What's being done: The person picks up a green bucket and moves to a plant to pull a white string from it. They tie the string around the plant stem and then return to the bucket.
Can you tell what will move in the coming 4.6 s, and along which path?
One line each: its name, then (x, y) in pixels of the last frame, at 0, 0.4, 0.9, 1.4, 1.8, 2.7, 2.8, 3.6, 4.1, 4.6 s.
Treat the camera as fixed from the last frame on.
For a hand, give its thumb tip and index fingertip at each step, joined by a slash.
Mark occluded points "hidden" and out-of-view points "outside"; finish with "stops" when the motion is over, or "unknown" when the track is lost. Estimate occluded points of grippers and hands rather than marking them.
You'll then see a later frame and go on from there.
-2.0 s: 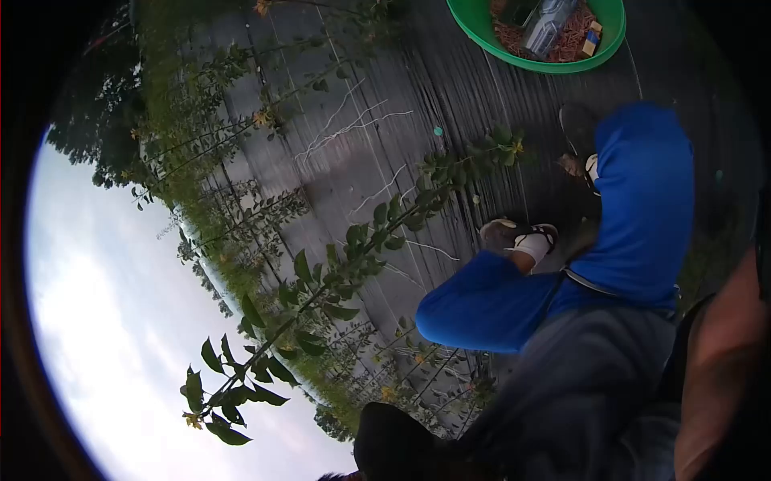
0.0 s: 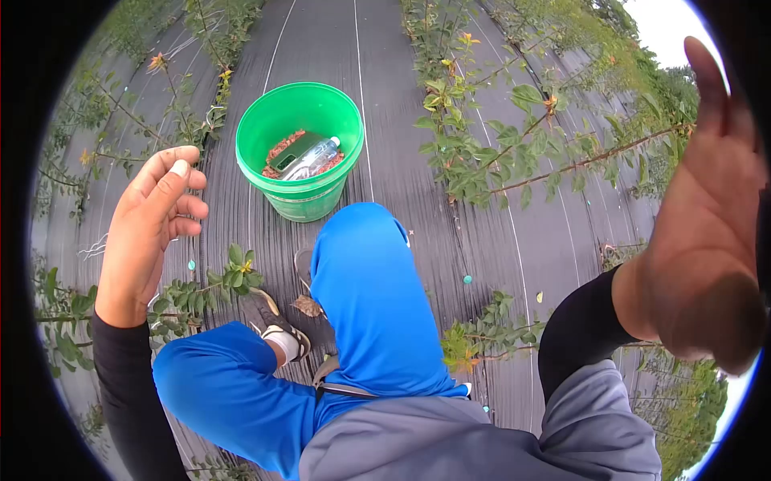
green plastic bucket: (300, 149) (300, 149) (291, 82) (315, 56) (315, 54) (333, 52) (333, 47) (333, 55) (330, 48) (330, 48)
left hand: (180, 159)/(196, 150) (227, 172)/(222, 176) (250, 80)/(250, 93) (279, 54)/(269, 62) (275, 47)/(271, 59) (316, 43)/(310, 38) (318, 41)/(312, 37) (316, 50)/(311, 46) stops

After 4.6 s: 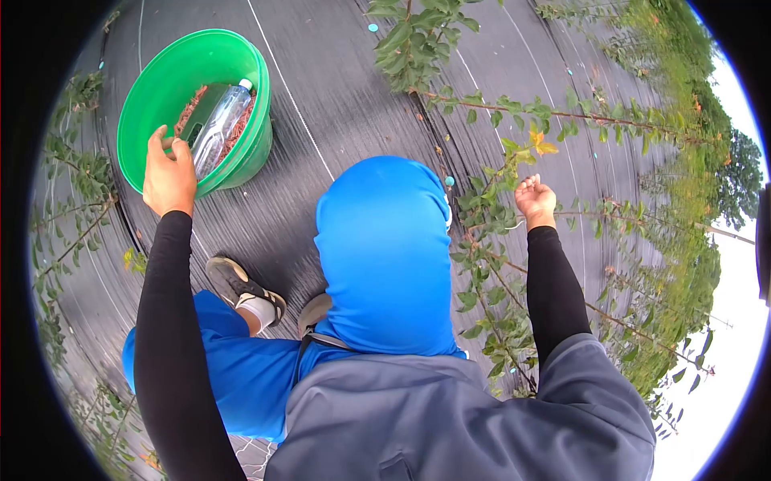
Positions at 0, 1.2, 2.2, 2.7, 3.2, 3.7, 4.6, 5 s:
green plastic bucket: (195, 114) (200, 115) (205, 118) (207, 116) (211, 112) (210, 113) (206, 112) (190, 105)
right hand: (537, 182)/(535, 179) (558, 179)/(554, 178) (461, 218)/(460, 216) (465, 217)/(466, 217) (424, 233)/(418, 236) (462, 238)/(454, 241) (431, 219)/(427, 219) (345, 86)/(328, 83)

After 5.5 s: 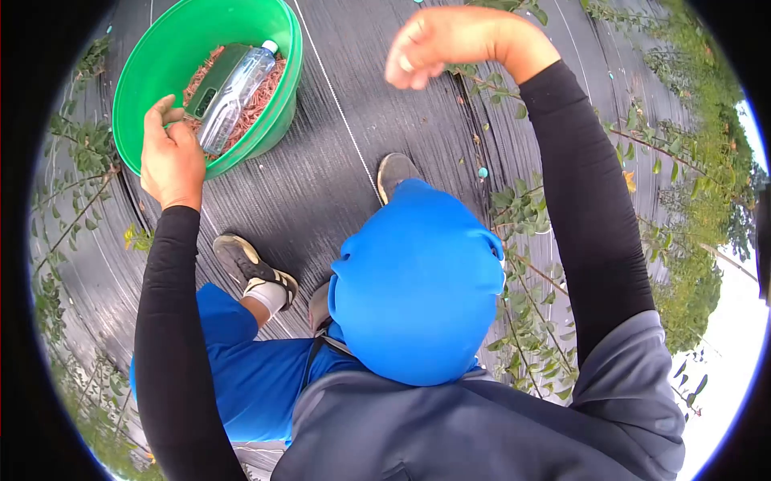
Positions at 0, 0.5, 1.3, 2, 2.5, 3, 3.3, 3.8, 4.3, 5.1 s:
green plastic bucket: (208, 87) (217, 78) (221, 79) (225, 87) (226, 88) (224, 87) (223, 86) (221, 82) stops
right hand: (404, 67)/(395, 76) (491, 199)/(490, 195) (490, 201)/(490, 198) (500, 208)/(499, 207) (500, 210)/(501, 208) (506, 202)/(509, 203) (508, 203)/(510, 203) (506, 212)/(511, 213) (507, 213)/(512, 218) (511, 214)/(511, 226)

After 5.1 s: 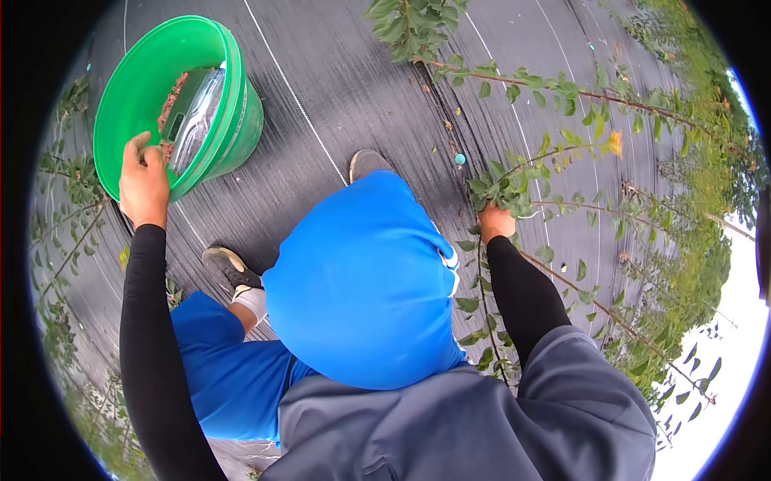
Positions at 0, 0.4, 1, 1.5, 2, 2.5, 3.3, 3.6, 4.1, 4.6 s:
white wire string: (529, 215) (529, 215) (529, 215) (529, 215) (529, 215) (529, 215) (529, 217) (531, 185) (460, 138) (492, 165)
small pink plant clips: hidden hidden (460, 228) outside (337, 429) (299, 322) (178, 223) (182, 216) hidden hidden
left hand: (148, 148)/(145, 135) (148, 148)/(146, 134) (148, 144)/(147, 131) (186, 473)/(469, 400) (405, 328)/(499, 305) (256, 249)/(330, 271) (160, 179)/(176, 175) (167, 175)/(185, 170) (137, 150)/(149, 150) (122, 147)/(130, 151)
right hand: (493, 199)/(496, 212) (495, 203)/(502, 207) (460, 234)/(466, 232) outside/(527, 453) (490, 432)/(477, 442) (562, 208)/(559, 195) (542, 212)/(542, 210) (538, 165)/(538, 161) (460, 118)/(459, 117) (617, 179)/(618, 181)

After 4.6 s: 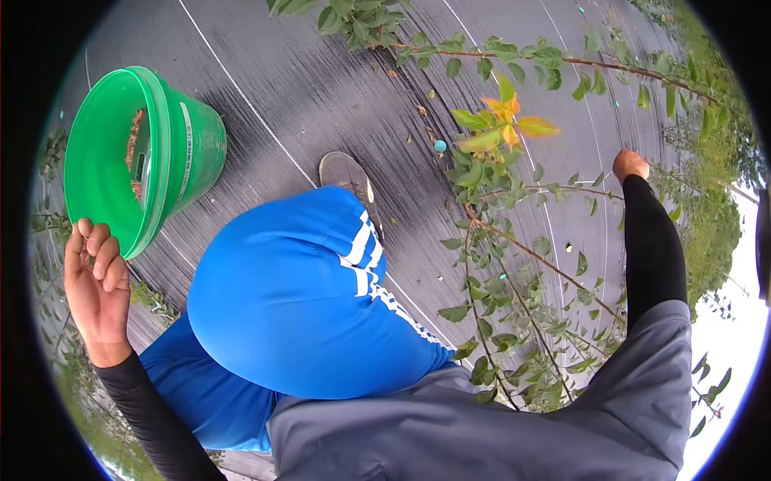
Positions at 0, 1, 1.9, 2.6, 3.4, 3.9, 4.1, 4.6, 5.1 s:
white wire string: (475, 149) (545, 207) (545, 207) (545, 207) (464, 306) (450, 300) (420, 259) (246, 253) (214, 279)
left hand: (79, 230)/(85, 233) (90, 181)/(97, 176) (64, 200)/(73, 192) (136, 165)/(152, 161) (53, 219)/(55, 188) (70, 318)/(64, 283) (75, 324)/(71, 292) (75, 355)/(65, 309) (77, 388)/(73, 387)
right hand: (622, 155)/(623, 157) outside (584, 220)/(582, 203) (580, 207)/(582, 181) (459, 335)/(457, 334) (458, 391)/(457, 389) (452, 392)/(451, 389) (374, 421)/(373, 417) (347, 454)/(354, 448)

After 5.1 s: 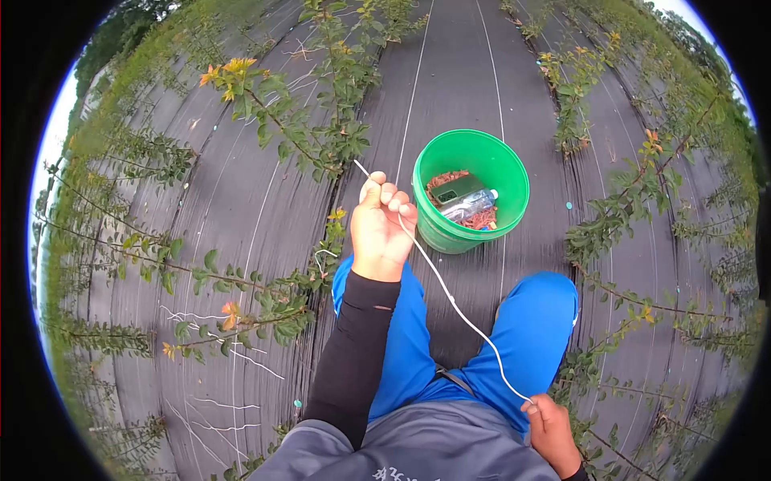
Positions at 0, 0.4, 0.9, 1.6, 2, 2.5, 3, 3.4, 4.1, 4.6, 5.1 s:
white wire string: (449, 296) (443, 253) (212, 328) (228, 348) (228, 348) (228, 348) (228, 348) (228, 348) (228, 348) (228, 348) hidden
left hand: (369, 180)/(379, 175) (249, 163)/(259, 154) unknown
right hand: (531, 408)/(528, 413) (539, 394)/(526, 405) (328, 398)/(336, 406) (558, 267)/(551, 248) (637, 313)/(642, 302) (605, 270)/(607, 264) (609, 282)/(611, 274) (604, 287)/(605, 278) (600, 287)/(600, 277) (595, 287)/(594, 276) (589, 285)/(589, 272)

